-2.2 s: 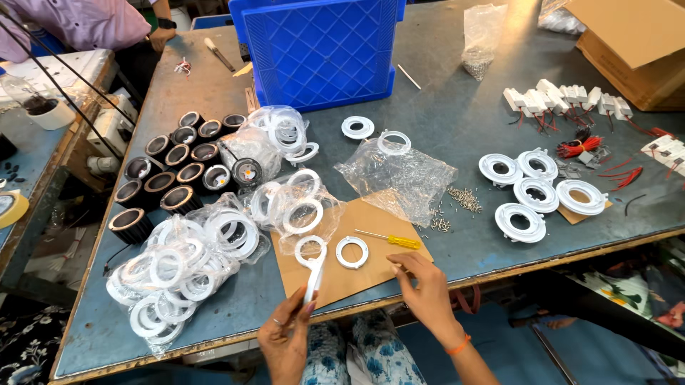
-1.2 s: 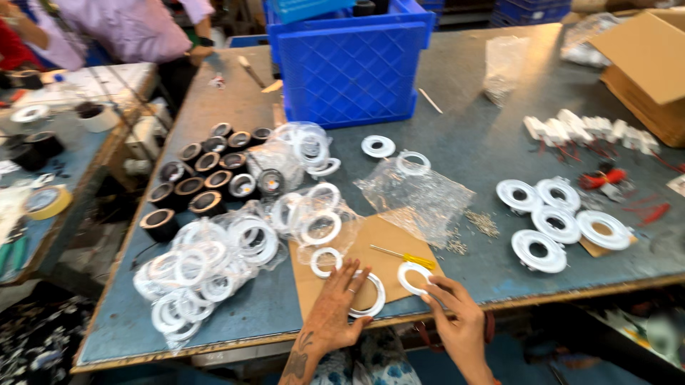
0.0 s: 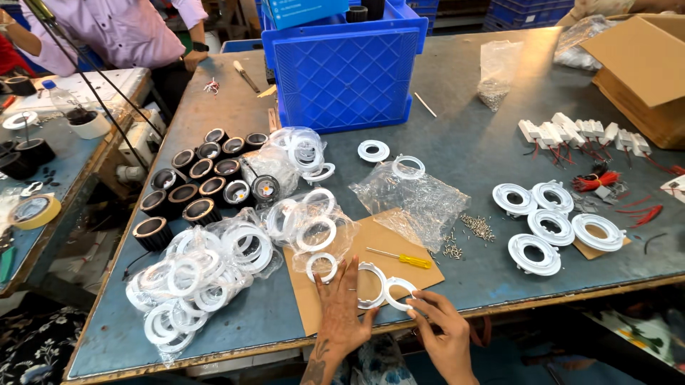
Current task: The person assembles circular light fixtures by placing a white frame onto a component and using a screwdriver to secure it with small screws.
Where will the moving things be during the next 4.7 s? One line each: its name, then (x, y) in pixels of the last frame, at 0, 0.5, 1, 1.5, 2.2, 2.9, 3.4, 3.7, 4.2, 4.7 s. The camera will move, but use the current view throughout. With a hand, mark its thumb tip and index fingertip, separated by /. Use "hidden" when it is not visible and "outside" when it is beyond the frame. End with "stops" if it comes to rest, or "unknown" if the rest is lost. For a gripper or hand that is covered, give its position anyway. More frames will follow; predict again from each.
small white inner ring: (400, 293) (372, 275) (371, 273) (369, 276) stops
left hand: (378, 311)/(352, 257) (381, 295)/(353, 254) (379, 296)/(345, 250) (375, 298)/(359, 264) (365, 289)/(363, 281) (363, 293)/(362, 276) (367, 301)/(363, 284) (369, 300)/(365, 284) (367, 300)/(362, 286) (366, 298)/(356, 283)
right hand: (412, 313)/(411, 298) (386, 289)/(382, 279) (380, 288)/(378, 277) (377, 289)/(377, 280) (385, 288)/(380, 278) (383, 289)/(378, 283) (389, 291)/(377, 287) (389, 293)/(376, 285) (386, 288)/(377, 276) (384, 270)/(383, 264)

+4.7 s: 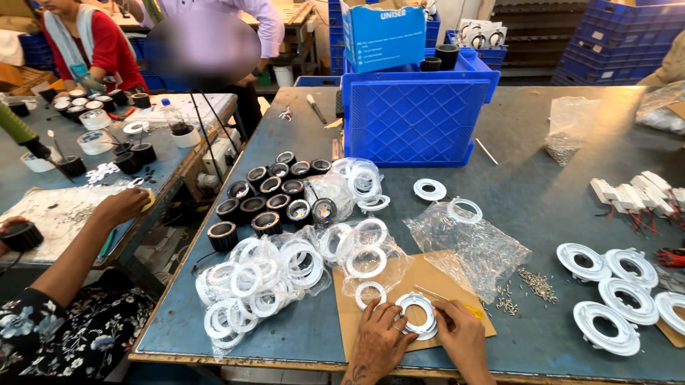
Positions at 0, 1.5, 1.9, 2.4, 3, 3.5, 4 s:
small white inner ring: (370, 295) (384, 304) (386, 311) (385, 312) (384, 310) stops
left hand: (414, 338)/(406, 319) (395, 323)/(375, 296) (398, 329)/(373, 309) (396, 330)/(370, 309) (397, 328)/(368, 300) (397, 325)/(361, 295) (397, 325)/(365, 299)

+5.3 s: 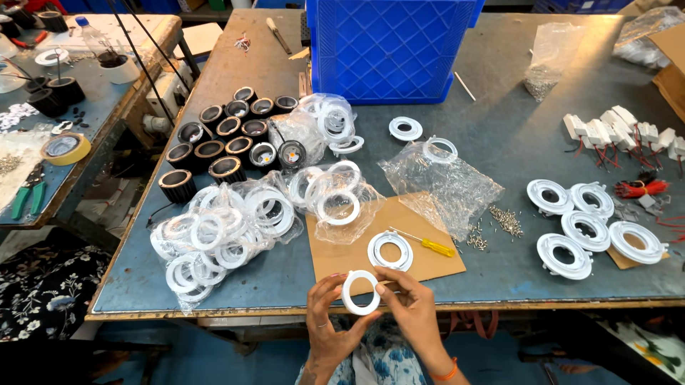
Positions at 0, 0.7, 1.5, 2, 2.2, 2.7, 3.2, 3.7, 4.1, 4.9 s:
small white inner ring: (361, 292) (371, 329) (379, 337) (389, 338) (376, 315) (335, 265) stops
yellow-handled screwdriver: (424, 243) (424, 243) (424, 243) (424, 243) (424, 243) (424, 243) (422, 241) (495, 247) (513, 249) (505, 247)
left hand: (379, 314)/(338, 288) (388, 354)/(364, 299) (403, 369)/(366, 308) (412, 374)/(377, 309) (398, 342)/(361, 291) (350, 279)/(322, 248) (351, 281)/(318, 243) (335, 274)/(320, 253) (449, 265)/(463, 248) (471, 253)/(470, 255)
right hand: (379, 288)/(377, 269) (379, 317)/(374, 276) (397, 352)/(385, 308) (411, 311)/(395, 311) (419, 303)/(409, 287) (458, 237)/(459, 229) (431, 243)/(435, 234) (501, 246)/(502, 238) (525, 248)/(518, 245) (513, 249)/(510, 243)

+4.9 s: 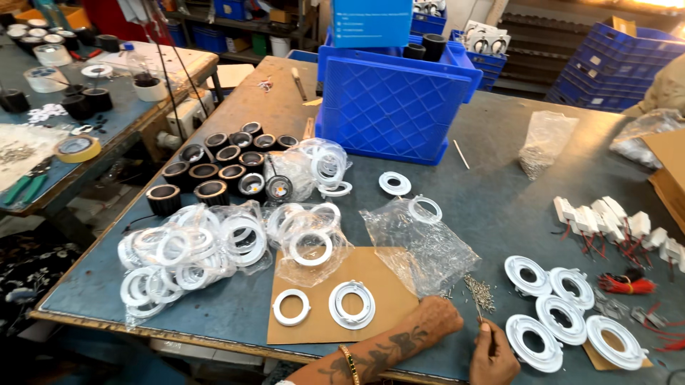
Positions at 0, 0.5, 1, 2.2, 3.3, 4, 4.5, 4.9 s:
yellow-handled screwdriver: (482, 322) (483, 324) (480, 323) outside outside (381, 377) (378, 373) (375, 372)
small metal screw: hidden hidden hidden (330, 358) (361, 347) (366, 334) (363, 331) hidden
left hand: (444, 322)/(443, 323) (451, 309)/(463, 301) (337, 309)/(339, 297) (312, 357)/(308, 333) (330, 341)/(341, 311) (358, 331)/(362, 318) stops
right hand: (485, 325)/(484, 318) (486, 327)/(485, 320) (485, 327)/(484, 322) outside outside outside/(387, 370) (381, 384)/(384, 366) outside/(381, 366)

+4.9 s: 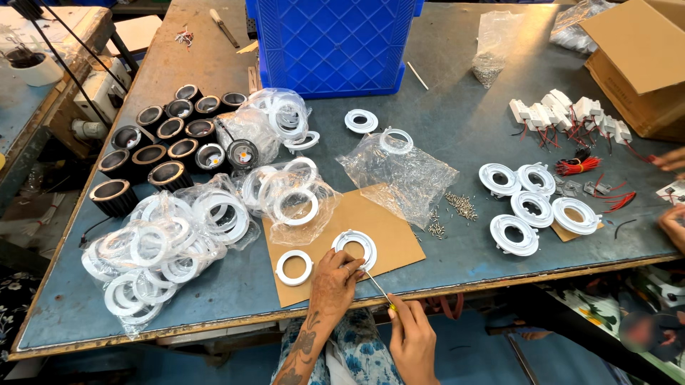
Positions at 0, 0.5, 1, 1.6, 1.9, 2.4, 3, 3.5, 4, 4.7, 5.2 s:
right hand: (394, 311)/(391, 295) (390, 306)/(397, 298) (386, 309)/(394, 299) (388, 308)/(390, 300) (384, 303)/(391, 295) (388, 299)/(384, 293) (388, 317)/(382, 295) (375, 313)/(381, 306) (388, 310)/(384, 311) (388, 310)/(391, 307) (388, 313)/(391, 303)

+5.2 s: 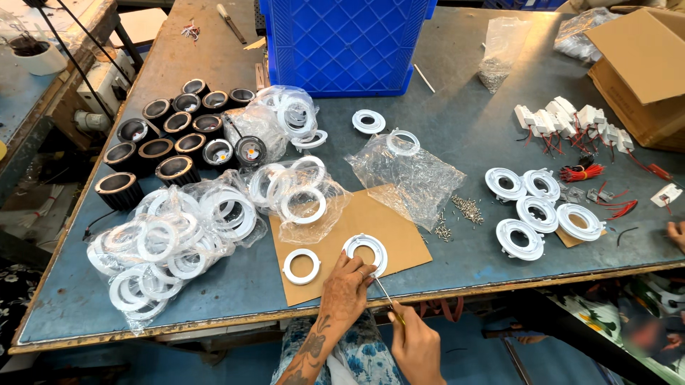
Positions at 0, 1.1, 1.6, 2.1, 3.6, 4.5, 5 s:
yellow-handled screwdriver: (393, 308) (396, 311) (395, 310) (405, 309) (411, 318) stops
left hand: (370, 278)/(376, 269) (371, 279)/(375, 270) (371, 279)/(375, 270) (371, 280)/(374, 265) (376, 286)/(384, 281) (380, 290)/(387, 286) (374, 297)/(386, 289)
right hand: (394, 315)/(398, 305) (394, 315)/(398, 306) (394, 313)/(397, 305) (404, 316)/(405, 305) (412, 322)/(412, 309) stops

